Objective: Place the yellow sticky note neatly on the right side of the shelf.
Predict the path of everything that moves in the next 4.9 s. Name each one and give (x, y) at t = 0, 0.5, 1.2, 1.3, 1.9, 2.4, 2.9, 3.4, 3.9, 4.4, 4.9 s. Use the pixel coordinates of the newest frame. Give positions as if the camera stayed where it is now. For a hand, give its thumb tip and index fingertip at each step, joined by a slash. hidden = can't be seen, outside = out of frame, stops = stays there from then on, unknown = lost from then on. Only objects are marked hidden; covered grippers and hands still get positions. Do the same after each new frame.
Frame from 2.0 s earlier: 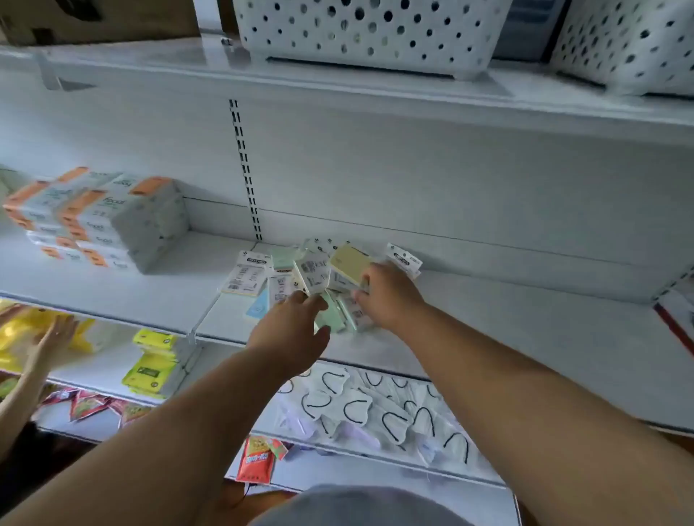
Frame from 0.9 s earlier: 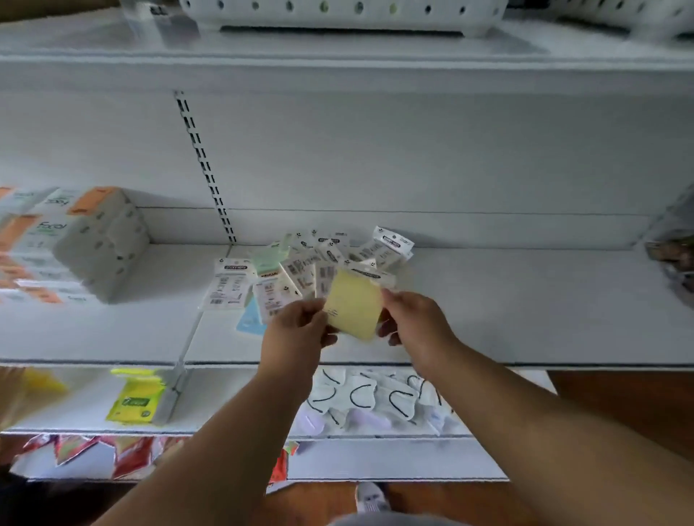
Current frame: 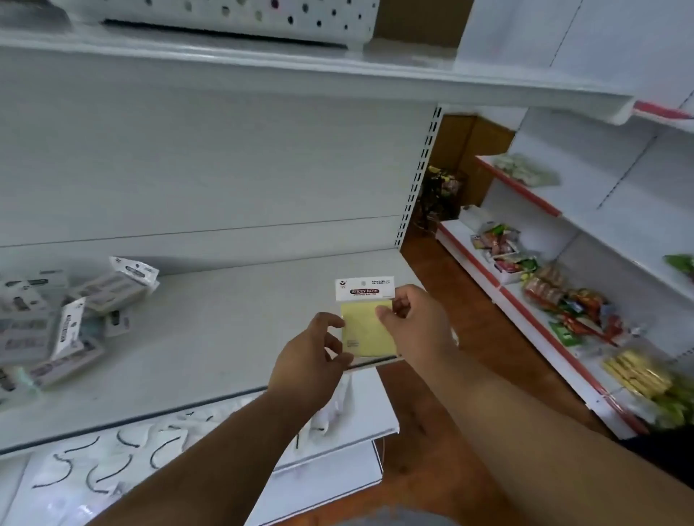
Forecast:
yellow sticky note pack: (368, 320) (385, 280) (364, 276) (391, 268) (391, 268) (391, 268) (391, 268) (391, 268) hidden hidden hidden
yellow sticky note pack: (30, 334) (30, 334) (30, 334) (30, 334) (30, 334) (20, 333) (80, 347) (290, 331) (384, 266) stops
left hand: (349, 353)/(343, 325) (385, 291)/(376, 271) (367, 287)/(360, 276) (345, 300)/(339, 289) (47, 419)/(29, 392) (20, 374)/outside (25, 394)/(36, 394) (257, 364)/(255, 334) (372, 282)/(366, 272) (371, 282)/(365, 268) (261, 314)/(257, 306)
right hand: (380, 304)/(389, 302) (406, 262)/(409, 254) (376, 261)/(374, 253) (355, 268)/(354, 262) (74, 363)/(82, 358) (16, 306)/outside (55, 328)/(73, 330) (303, 317)/(307, 322) (396, 250)/(397, 248) (390, 254)/(397, 248) (274, 275)/(282, 279)

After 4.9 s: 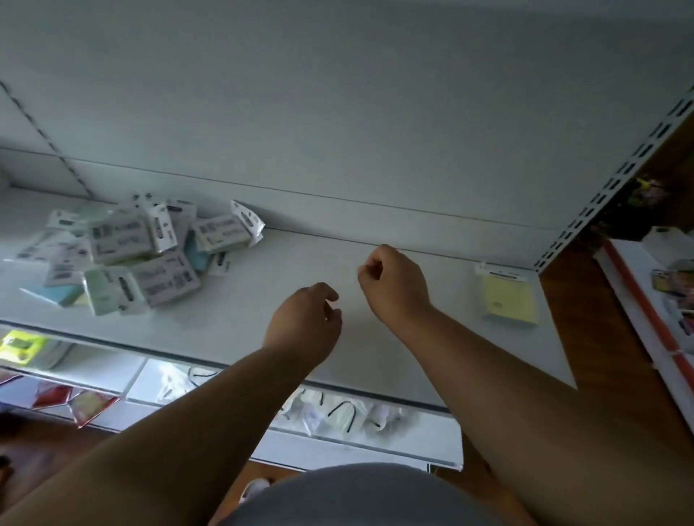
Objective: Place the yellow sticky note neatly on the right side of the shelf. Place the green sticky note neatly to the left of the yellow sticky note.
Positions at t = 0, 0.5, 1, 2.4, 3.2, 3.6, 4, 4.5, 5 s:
green sticky note pack: (163, 279) (151, 277) (148, 244) (415, 279) (376, 270) (376, 270) hidden hidden hidden
green sticky note pack: (226, 231) (226, 231) (226, 231) (226, 231) (216, 227) (216, 221) (301, 230) (405, 270) (413, 281)
left hand: (335, 305)/(335, 293) (144, 304)/(141, 273) (145, 262)/(142, 251) (384, 292)/(381, 283) (197, 266)/(212, 257) (223, 248)/(208, 226) (294, 250)/(296, 240) (374, 282)/(378, 276) (391, 279)/(378, 276)
right hand: (362, 265)/(369, 272) (163, 279)/(176, 280) (189, 255)/(189, 280) (422, 266)/(442, 238) (229, 235)/(240, 227) (231, 196)/(222, 196) (327, 211)/(317, 207) (424, 258)/(429, 261) (437, 268)/(458, 251)

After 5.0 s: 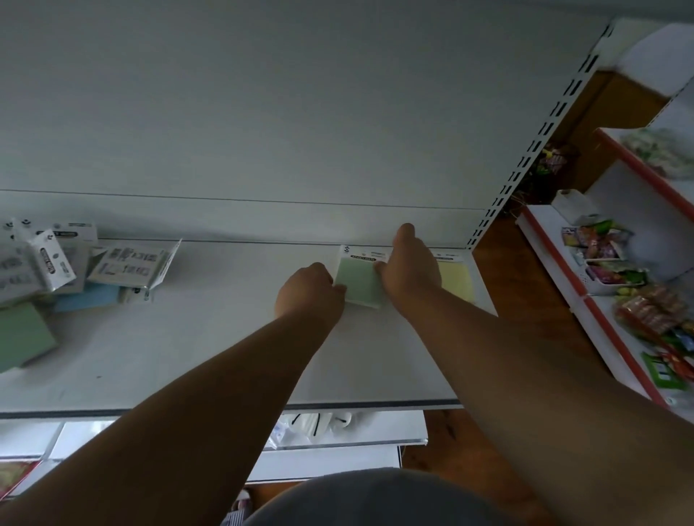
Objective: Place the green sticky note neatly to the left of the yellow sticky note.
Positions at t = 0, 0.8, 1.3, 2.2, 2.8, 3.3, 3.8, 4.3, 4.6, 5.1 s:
green sticky note pack: (360, 279) (331, 278) (331, 278) hidden hidden hidden hidden hidden hidden hidden
green sticky note pack: (132, 266) (127, 267) (144, 277) (359, 270) (337, 276) (337, 276) (337, 276) (337, 276) hidden hidden
green sticky note pack: (22, 335) (22, 335) (22, 335) (22, 335) (22, 335) (22, 335) (55, 337) (206, 293) (331, 271) (357, 274)
left hand: (338, 279)/(324, 278) (107, 305)/(114, 291) (122, 280)/(132, 281) (335, 276)/(326, 295) (295, 290)/(297, 302) (52, 298)/(63, 299) outside (156, 323)/(156, 307) (292, 289)/(291, 278) (329, 278)/(326, 270)
right hand: (381, 261)/(399, 241) (169, 287)/(160, 259) (142, 237)/(147, 244) (374, 261)/(389, 255) (334, 256)/(344, 249) (91, 291)/(106, 299) (2, 327)/(10, 322) (196, 278)/(203, 283) (340, 257)/(352, 259) (370, 254)/(390, 227)

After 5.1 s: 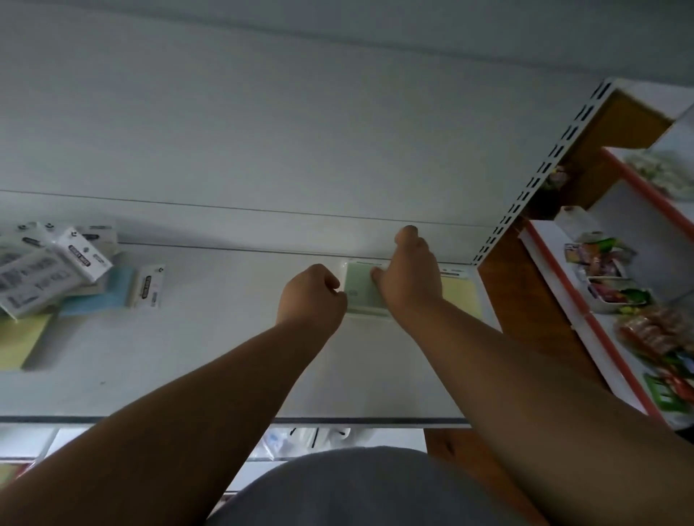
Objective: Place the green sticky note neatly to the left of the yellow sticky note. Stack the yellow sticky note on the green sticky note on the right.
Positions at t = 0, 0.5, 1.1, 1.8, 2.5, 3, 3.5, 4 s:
yellow sticky note pack: (43, 277) (43, 277) (45, 258) (230, 285) (454, 283) (443, 288) (460, 289) (460, 289)
left hand: (337, 290)/(334, 282) (178, 310)/(181, 300) (23, 301)/(15, 267) (188, 300)/(197, 299) (443, 300)/(436, 283) (438, 302)/(428, 285) (226, 301)/(230, 286) (67, 317)/(85, 302)
right hand: (378, 268)/(399, 241) (193, 282)/(203, 283) (62, 251)/(47, 255) (235, 266)/(240, 275) (474, 264)/(482, 281) (461, 270)/(474, 272) (269, 265)/(277, 273) (133, 296)/(156, 269)

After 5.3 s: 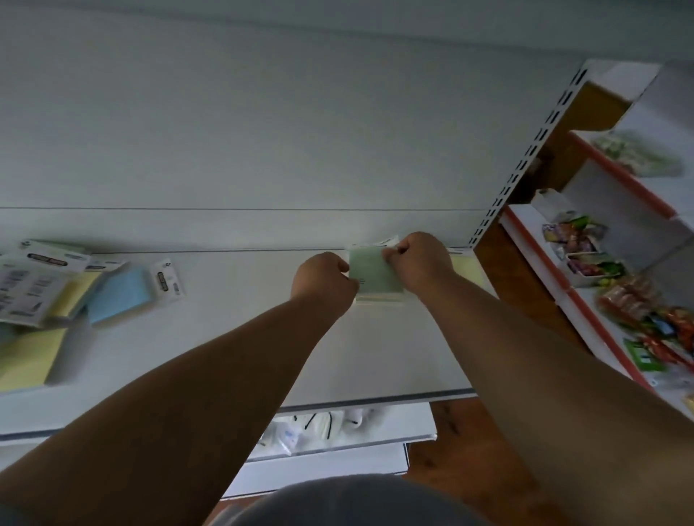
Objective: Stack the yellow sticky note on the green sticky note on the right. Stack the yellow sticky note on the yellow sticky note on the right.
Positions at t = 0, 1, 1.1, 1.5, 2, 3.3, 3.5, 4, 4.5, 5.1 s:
yellow sticky note pack: (27, 289) (27, 289) (27, 289) (32, 273) (131, 285) (453, 270) (446, 269) (460, 271) stops
yellow sticky note pack: (75, 293) (75, 293) (75, 293) (75, 293) (75, 293) (75, 293) (75, 293) (75, 293) (75, 293) (92, 271)
left hand: (353, 279)/(345, 266) (66, 328)/(77, 305) (19, 330)/(31, 301) (8, 306)/(2, 291) (99, 318)/(98, 321) (449, 280)/(434, 272) (437, 279)/(430, 276) (229, 308)/(228, 293) (42, 333)/(39, 299) (37, 304)/(40, 284)
right hand: (385, 248)/(396, 260) (99, 299)/(115, 303) (72, 302)/(81, 305) (59, 291)/(54, 281) (142, 275)/(148, 274) (474, 258)/(486, 257) (471, 252)/(474, 257) (261, 252)/(268, 260) (80, 293)/(83, 303) (89, 267)/(101, 271)

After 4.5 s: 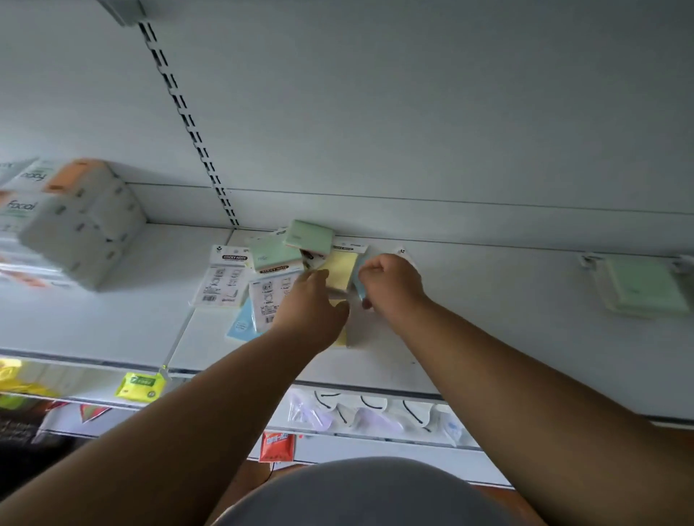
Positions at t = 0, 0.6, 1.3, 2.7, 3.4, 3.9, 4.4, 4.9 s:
yellow sticky note pack: (339, 268) (371, 253) outside outside outside outside outside hidden
yellow sticky note pack: (340, 331) (340, 331) (340, 331) (340, 331) (320, 316) (398, 303) outside outside
left hand: (344, 303)/(329, 273) (341, 278)/(340, 261) outside (408, 336)/(402, 317) (309, 349)/(318, 324) (375, 319)/(364, 308) (665, 381)/(650, 363) outside
right hand: (366, 272)/(362, 280) (375, 249)/(389, 254) outside (432, 310)/(443, 316) (322, 295)/(328, 293) (416, 298)/(413, 280) outside outside

